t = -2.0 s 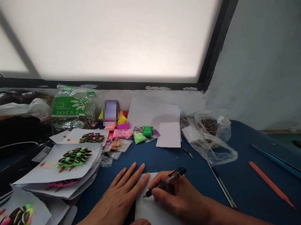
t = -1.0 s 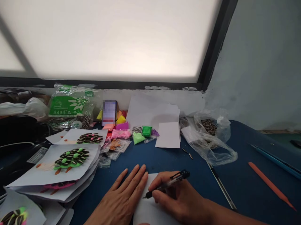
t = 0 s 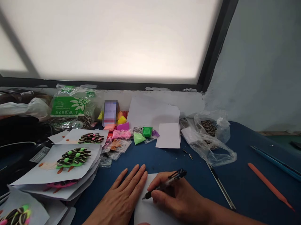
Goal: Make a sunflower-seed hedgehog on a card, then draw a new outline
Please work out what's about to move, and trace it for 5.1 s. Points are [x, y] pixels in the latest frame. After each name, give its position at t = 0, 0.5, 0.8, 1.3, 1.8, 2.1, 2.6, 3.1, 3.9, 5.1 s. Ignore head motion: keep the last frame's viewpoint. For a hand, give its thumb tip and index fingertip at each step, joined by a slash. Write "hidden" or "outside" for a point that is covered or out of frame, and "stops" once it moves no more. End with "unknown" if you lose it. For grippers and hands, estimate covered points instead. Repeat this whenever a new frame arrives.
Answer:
left hand: outside/[154, 175] outside/[153, 175] outside/[153, 174] outside/[153, 176] [150, 224]/[152, 177] outside/[154, 178] outside/[154, 179] outside/[153, 177] unknown

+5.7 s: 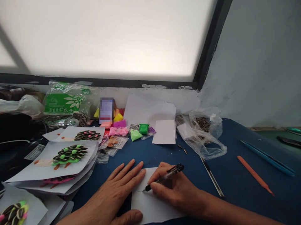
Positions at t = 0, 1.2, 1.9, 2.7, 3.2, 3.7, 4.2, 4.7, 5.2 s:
black gel pen: [164, 178] [169, 176] stops
right hand: [153, 185]/[149, 186] [157, 182]/[156, 185] [160, 180]/[158, 184] [159, 181]/[157, 184] [159, 181]/[157, 184] [159, 182]/[156, 183] [158, 180]/[157, 182] stops

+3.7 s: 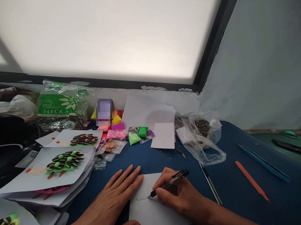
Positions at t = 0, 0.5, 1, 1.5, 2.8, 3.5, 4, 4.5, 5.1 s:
black gel pen: [169, 184] [168, 183] [169, 183] [169, 183] [169, 181] [170, 179] [172, 178] [175, 179] [178, 179]
left hand: [140, 224]/[149, 178] outside/[148, 177] outside/[148, 179] [144, 220]/[151, 175] [147, 215]/[154, 175] stops
right hand: [158, 190]/[154, 192] [157, 189]/[155, 191] [157, 189]/[154, 190] [158, 190]/[154, 189] [158, 186]/[155, 188] [158, 182]/[155, 184] [160, 181]/[157, 182] [162, 179]/[160, 183] [166, 179]/[165, 186]

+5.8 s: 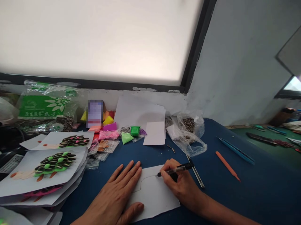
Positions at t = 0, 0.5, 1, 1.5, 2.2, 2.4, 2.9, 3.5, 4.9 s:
black gel pen: [174, 170] [175, 171] [176, 171] [179, 172] [180, 175] [181, 175] [181, 176] [182, 177] [154, 196]
left hand: [140, 206]/[145, 170] [139, 204]/[146, 169] [140, 205]/[147, 172] [139, 207]/[147, 172] [140, 206]/[147, 172] [139, 206]/[147, 172] [140, 206]/[147, 172] [139, 207]/[146, 169] [135, 217]/[141, 172]
right hand: [163, 170]/[164, 178] [164, 170]/[166, 179] [166, 170]/[168, 179] [168, 171]/[171, 180] [169, 173]/[173, 182] [169, 173]/[174, 183] [170, 175]/[175, 184] [171, 176]/[176, 185] [140, 197]/[135, 198]

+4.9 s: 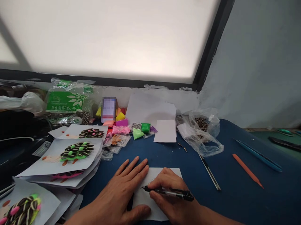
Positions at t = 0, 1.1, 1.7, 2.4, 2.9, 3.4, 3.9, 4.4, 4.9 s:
black gel pen: [168, 193] [166, 195] [169, 197] [170, 197] [175, 197] [179, 196] [185, 196] [188, 195] [191, 190]
right hand: [153, 192]/[149, 192] [151, 195]/[146, 196] [156, 197]/[151, 202] [158, 196]/[156, 203] [164, 197]/[160, 202] [167, 196]/[166, 205] [172, 195]/[173, 204] [174, 194]/[176, 204] [179, 191]/[181, 198]

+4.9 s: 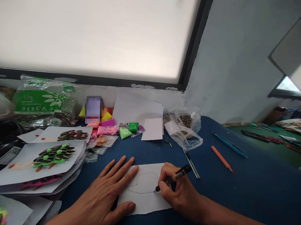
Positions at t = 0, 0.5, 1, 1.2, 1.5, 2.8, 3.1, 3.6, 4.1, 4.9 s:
black gel pen: [173, 179] [174, 174] [175, 170] [175, 169] [175, 170] [161, 179] [160, 178] [159, 178] [161, 178] [164, 174]
left hand: [131, 205]/[140, 168] [131, 205]/[140, 168] [130, 205]/[140, 168] [130, 204]/[140, 168] [130, 206]/[140, 169] [134, 203]/[136, 162] [134, 202]/[136, 161] [134, 204]/[137, 162] stops
right hand: [163, 182]/[164, 188] [165, 177]/[168, 184] [165, 172]/[169, 178] [165, 171]/[169, 178] [165, 171]/[169, 178] [148, 177]/[146, 180] [147, 176]/[146, 180] [146, 176]/[145, 181] [148, 176]/[148, 183] [151, 173]/[151, 182]

